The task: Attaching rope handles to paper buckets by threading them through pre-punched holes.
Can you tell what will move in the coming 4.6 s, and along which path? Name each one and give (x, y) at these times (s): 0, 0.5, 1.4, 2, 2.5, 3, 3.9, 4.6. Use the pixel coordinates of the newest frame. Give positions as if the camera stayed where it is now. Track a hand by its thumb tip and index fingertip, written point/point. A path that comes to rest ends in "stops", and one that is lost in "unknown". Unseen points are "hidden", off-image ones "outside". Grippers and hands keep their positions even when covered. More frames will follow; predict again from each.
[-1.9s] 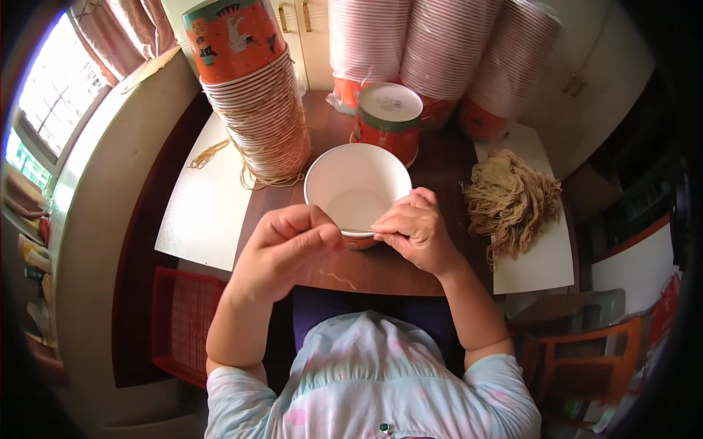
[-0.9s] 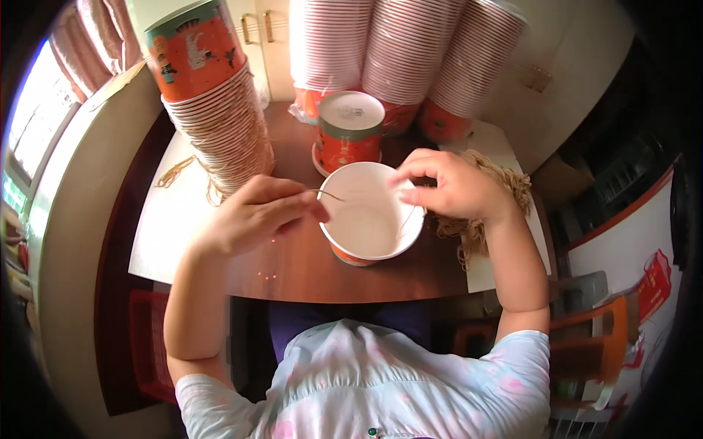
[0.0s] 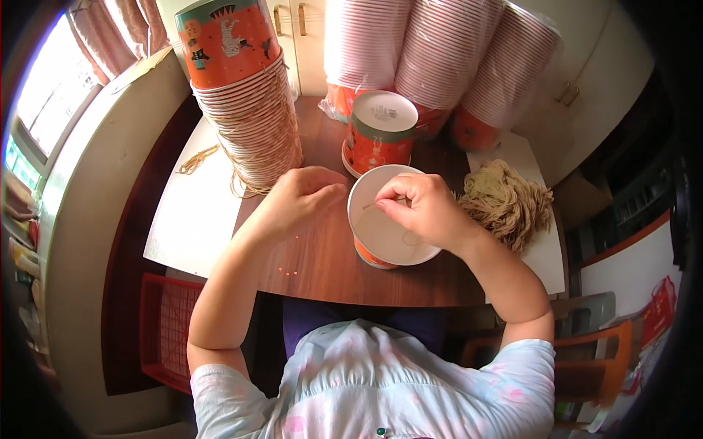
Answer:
orange paper bucket with white interior: (393, 218) (393, 220) (374, 247) (404, 249) (404, 249) (405, 248) (408, 250) (399, 227)
thin tan rope handle: (393, 222) (399, 212) (392, 247) (379, 241) (375, 241) (375, 240) (370, 244) (381, 266)
left hand: (339, 190)/(343, 189) (345, 208)/(344, 200) (342, 207)/(344, 201) (343, 241)/(349, 233) (340, 247)/(351, 231) (341, 247)/(349, 233) (349, 250)/(353, 238) (347, 267)/(353, 268)
right hand: (384, 204)/(382, 202) (384, 182)/(385, 181) (389, 199)/(392, 199) (380, 235)/(383, 238) (374, 237)/(377, 239) (375, 235)/(379, 238) (370, 245)/(370, 246) (394, 282)/(396, 273)

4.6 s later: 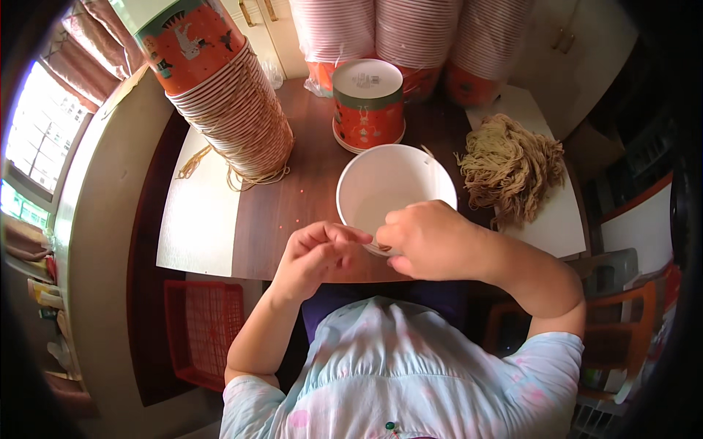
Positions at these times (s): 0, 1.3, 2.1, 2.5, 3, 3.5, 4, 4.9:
orange paper bucket with white interior: (395, 198) (396, 194) (364, 189) (345, 186) (344, 188) (343, 189) (336, 189) (346, 185)
thin tan rope handle: (380, 241) (375, 224) (365, 226) (344, 224) (342, 222) (346, 218) (338, 217) (342, 213)
left hand: (343, 246)/(350, 247) (359, 254)/(360, 248) (353, 250)/(348, 247) (344, 249)/(339, 245) (346, 257)/(345, 244) (344, 255)/(347, 250) (330, 252)/(329, 245) (337, 238)/(335, 235)
right hand: (397, 257)/(398, 248) (382, 245)/(377, 236) (375, 253)/(373, 242) (357, 249)/(347, 247) (363, 241)/(354, 237) (364, 243)/(356, 241) (369, 237)/(357, 241) (369, 244)/(372, 231)

